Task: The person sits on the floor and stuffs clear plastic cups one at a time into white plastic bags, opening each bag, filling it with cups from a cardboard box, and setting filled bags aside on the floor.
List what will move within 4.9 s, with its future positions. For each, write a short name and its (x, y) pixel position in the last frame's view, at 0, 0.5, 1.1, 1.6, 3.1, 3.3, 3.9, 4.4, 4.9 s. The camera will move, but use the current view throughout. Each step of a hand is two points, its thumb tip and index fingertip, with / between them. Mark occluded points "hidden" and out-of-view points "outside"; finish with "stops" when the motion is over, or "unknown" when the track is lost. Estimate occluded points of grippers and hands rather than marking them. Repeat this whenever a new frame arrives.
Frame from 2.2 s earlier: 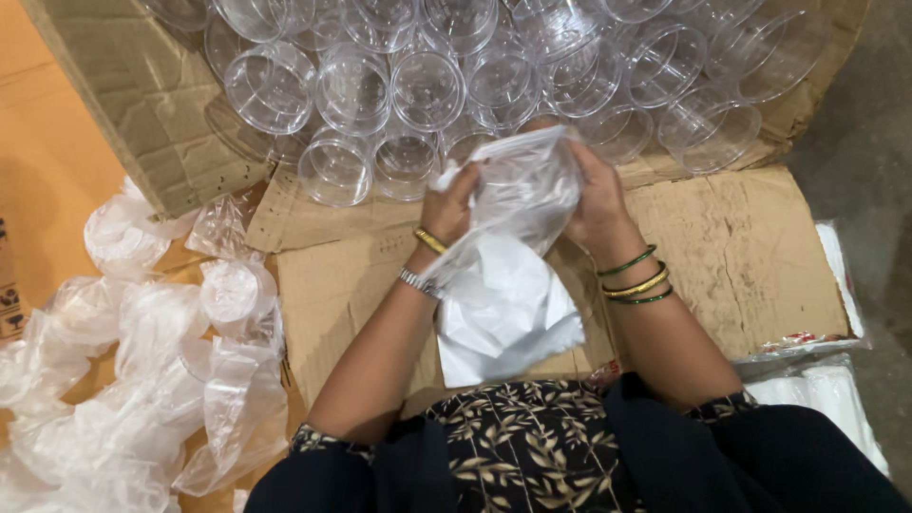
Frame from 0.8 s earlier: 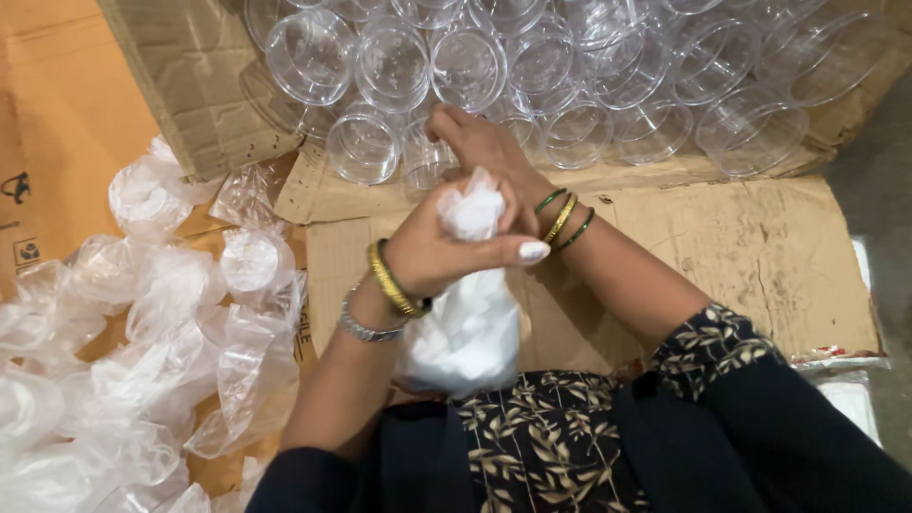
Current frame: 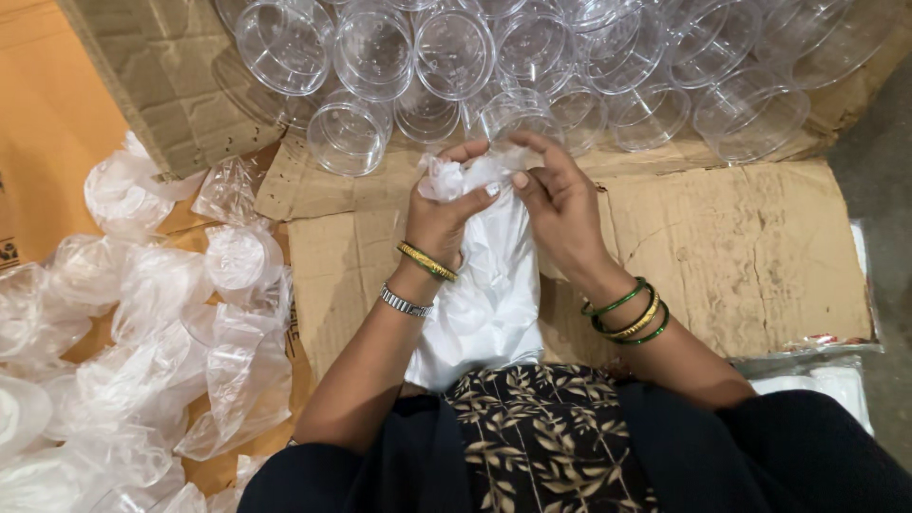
bundle of white plastic bags: (477, 278) (481, 297) (476, 299) (505, 267) (369, 314) (460, 273) (495, 300) (511, 298) (501, 311)
thin translucent plastic bag: hidden (515, 211) (540, 221) (521, 165) hidden hidden hidden hidden hidden
thin translucent plastic bag: hidden hidden hidden hidden hidden hidden (501, 215) (489, 260) (462, 174)
clear plastic cup: hidden hidden hidden hidden (483, 127) (538, 137) (561, 126) stops
left hand: (494, 191)/(478, 149) (487, 181)/(479, 166) (478, 179)/(481, 181) (486, 115)/(477, 113) (375, 235)/(375, 193) (491, 166)/(487, 131) (482, 154)/(472, 150) (480, 182)/(477, 174) (489, 188)/(497, 186)
right hand: (516, 180)/(515, 150) (545, 169)/(544, 189) (609, 120)/(599, 138) (561, 115)/(558, 110) (467, 153)/(484, 104) (549, 134)/(563, 111) (522, 198)/(527, 184) (563, 177)/(558, 192) (626, 147)/(637, 134)

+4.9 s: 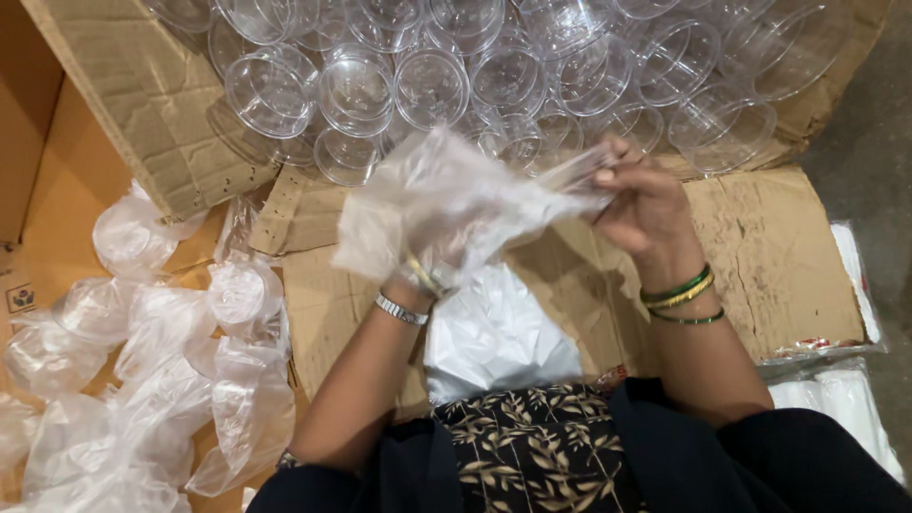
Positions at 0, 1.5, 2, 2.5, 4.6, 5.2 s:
bundle of white plastic bags: (496, 331) hidden (328, 376) (498, 293) (342, 357) (152, 477)
thin translucent plastic bag: (449, 200) (109, 455) hidden hidden hidden hidden
thin translucent plastic bag: hidden hidden hidden (504, 235) (381, 295) hidden
clear plastic cup: hidden hidden (489, 113) (527, 148) (412, 340) hidden
clear plastic cup: hidden (268, 94) (268, 94) (268, 94) (268, 94) (281, 109)
left hand: (476, 211)/(485, 209) (74, 447)/(40, 433) (345, 315)/(346, 279) (468, 187)/(474, 152) (286, 296)/(289, 275) (106, 445)/(89, 410)

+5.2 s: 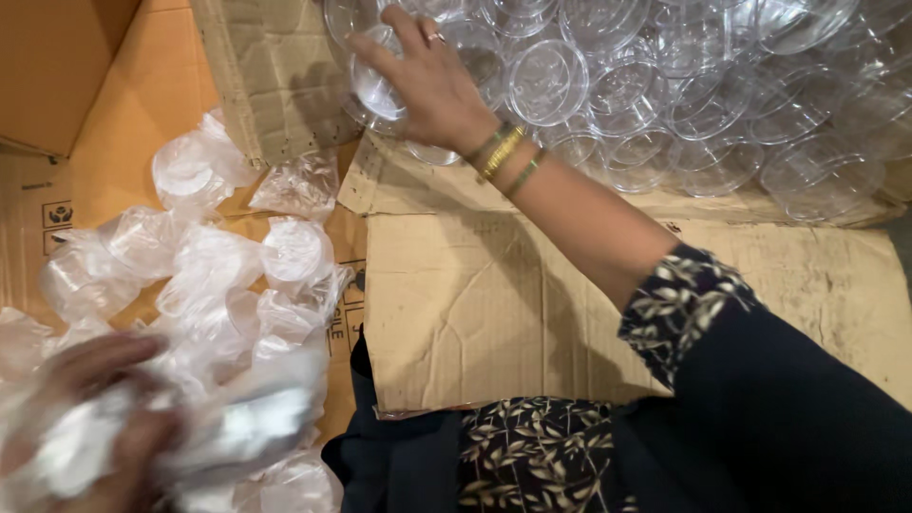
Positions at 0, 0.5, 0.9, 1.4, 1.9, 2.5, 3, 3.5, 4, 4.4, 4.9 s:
bundle of white plastic bags: (207, 427) (538, 300) (570, 313) (561, 327) (550, 326) (564, 311) (303, 389) (323, 368) (603, 322) (584, 318) (575, 317)
thin translucent plastic bag: hidden hidden hidden (609, 247) (649, 235) (636, 175) (305, 255) hidden hidden hidden hidden
clear plastic cup: (385, 74) (642, 169) (656, 172) (656, 172) (656, 172) (665, 188) hidden hidden hidden hidden hidden
clear plastic cup: hidden hidden (490, 156) (490, 156) (490, 156) (490, 156) (495, 164) (557, 155) (651, 166) stops
left hand: (167, 387)/(154, 347) (549, 188)/(560, 169) (582, 213)/(580, 172) (593, 229)/(589, 211) (591, 197)/(591, 195) (581, 171)/(582, 168) (200, 290)/(205, 287) (296, 299)/(285, 267) (610, 204)/(619, 154) (597, 213)/(583, 195) (581, 206)/(582, 196)
right hand: (399, 127)/(357, 39) (606, 204)/(672, 132) (602, 207)/(600, 196) (646, 221)/(644, 214) (772, 187)/(771, 188) (705, 170)/(686, 153) (512, 184)/(487, 149) (534, 186)/(561, 123) (625, 217)/(635, 206) (656, 217)/(656, 205) (673, 200)/(659, 223)

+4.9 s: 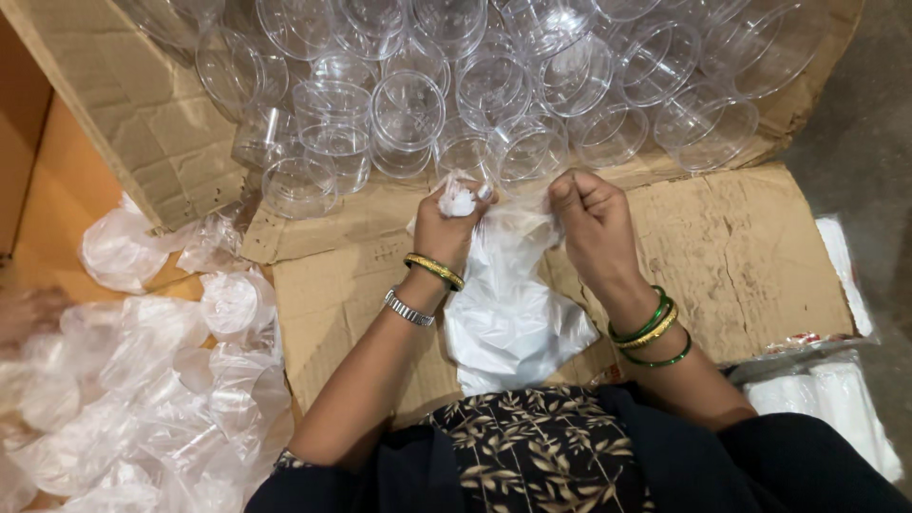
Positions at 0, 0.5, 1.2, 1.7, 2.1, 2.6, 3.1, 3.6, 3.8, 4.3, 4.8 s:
bundle of white plastic bags: (506, 306) (511, 310) (507, 294) (312, 369) outside (406, 305) (464, 305) (473, 313) (478, 317) (483, 275) (438, 353)
thin translucent plastic bag: (516, 242) (522, 211) (558, 143) (325, 275) hidden hidden hidden hidden hidden hidden hidden
thin translucent plastic bag: hidden hidden hidden hidden hidden hidden (494, 232) (506, 256) (507, 252) (526, 215) (472, 278)
clear plastic cup: (532, 154) (532, 154) (558, 147) hidden hidden hidden hidden hidden hidden hidden hidden
clear plastic cup: hidden hidden hidden hidden (350, 108) (495, 139) (504, 161) (504, 161) (504, 161) (506, 155) (499, 320)
left hand: (489, 198)/(487, 189) (496, 172)/(504, 188) (480, 150)/(477, 143) (232, 296)/(234, 296) (26, 457)/(5, 449) (416, 232)/(406, 199) (472, 205)/(458, 185) (481, 202)/(479, 203) (478, 207)/(481, 208) (478, 150)/(459, 145) (395, 204)/(396, 194)
right hand: (559, 177)/(553, 201) (620, 125)/(592, 153) (587, 141)/(596, 118) (420, 181)/(412, 156) (343, 165)/(313, 103) (493, 198)/(472, 135) (508, 206)/(514, 196) (527, 205)/(525, 224) (546, 182)/(538, 192) (545, 153)/(531, 136) (514, 177)/(489, 168)

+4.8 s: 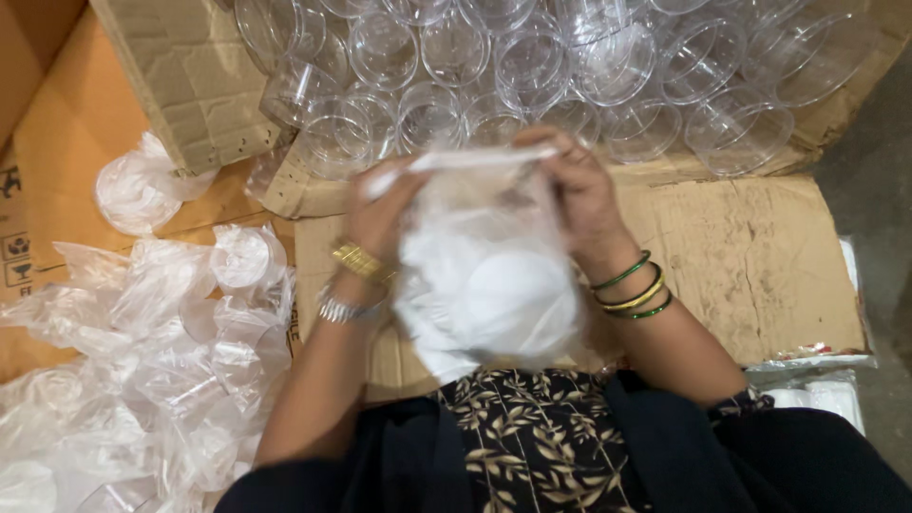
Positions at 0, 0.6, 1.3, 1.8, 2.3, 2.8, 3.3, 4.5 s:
bundle of white plastic bags: (449, 328) (108, 464) (391, 294) (472, 302) (468, 312) (500, 263) (505, 273) hidden
thin translucent plastic bag: hidden hidden hidden hidden (523, 243) (567, 208) (542, 111) hidden
clear plastic cup: (430, 121) (429, 128) (478, 132) (550, 147) (550, 147) (545, 123) (542, 105) hidden
left hand: (422, 174)/(423, 165) (52, 397)/(7, 383) (402, 219)/(417, 204) (525, 197)/(520, 185) (517, 202)/(514, 193) (526, 143)/(523, 144) (499, 132)/(505, 135) (331, 172)/(321, 178)
right hand: (547, 158)/(523, 146) (428, 175)/(438, 98) (452, 162)/(478, 108) (511, 221)/(513, 201) (553, 191)/(551, 193) (651, 127)/(662, 122) (600, 127)/(584, 106) (469, 206)/(461, 201)

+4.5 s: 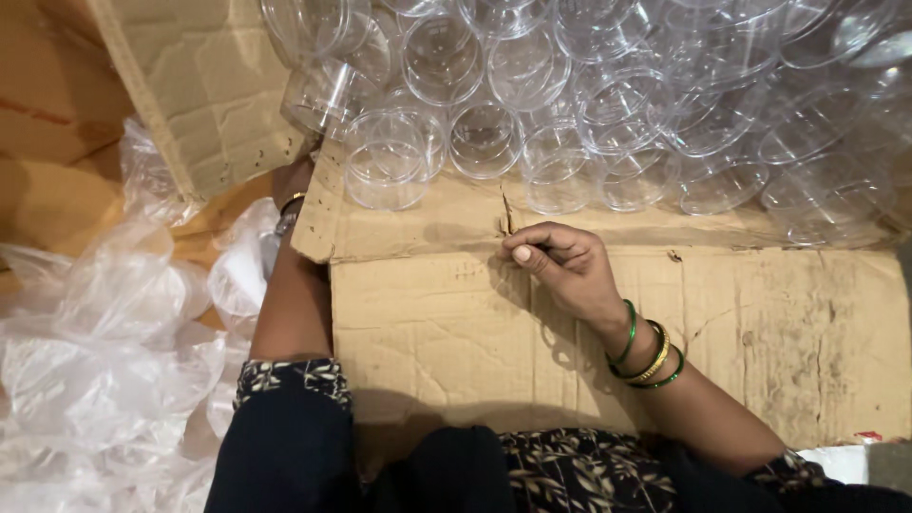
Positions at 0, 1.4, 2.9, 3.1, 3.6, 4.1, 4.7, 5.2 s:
bundle of white plastic bags: hidden (408, 382) (497, 359) (501, 362) (473, 362) (454, 276) (458, 277) (481, 313)
crinkled clear plastic bag: hidden (601, 306) (628, 362) (625, 365) (608, 291) (521, 234) (509, 213) (541, 237)
clear plastic cup: hidden hidden (559, 167) (559, 167) (559, 167) (559, 167) (541, 169) (574, 234)
left hand: (337, 168)/(324, 173) (557, 410)/(586, 401) (555, 241)/(533, 246) (560, 243)/(537, 232) (536, 247)/(535, 248) (497, 154)/(474, 153) (492, 137)/(477, 130) (499, 167)/(496, 132)
right hand: (521, 253)/(511, 245) (613, 238)/(609, 224) (613, 256)/(627, 247) (630, 267)/(652, 257) (732, 220)/(718, 230) (577, 184)/(579, 159) (578, 170)/(570, 148) (628, 183)/(619, 164)

